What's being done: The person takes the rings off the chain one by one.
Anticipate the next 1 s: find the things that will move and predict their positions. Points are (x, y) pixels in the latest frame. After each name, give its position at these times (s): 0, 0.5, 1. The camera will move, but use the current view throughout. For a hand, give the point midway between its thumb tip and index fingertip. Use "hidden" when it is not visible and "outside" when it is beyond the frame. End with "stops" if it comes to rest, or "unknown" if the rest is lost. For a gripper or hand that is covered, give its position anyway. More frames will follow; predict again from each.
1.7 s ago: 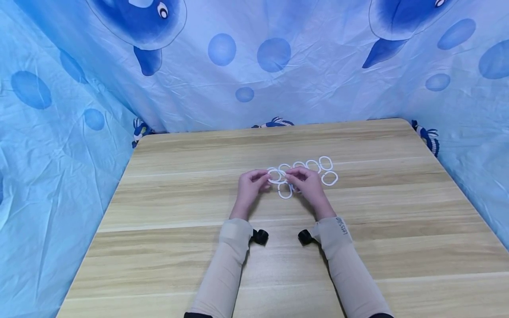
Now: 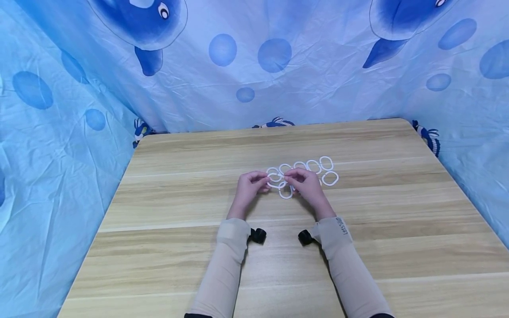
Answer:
white plastic ring: (278, 177) (286, 177) (293, 176)

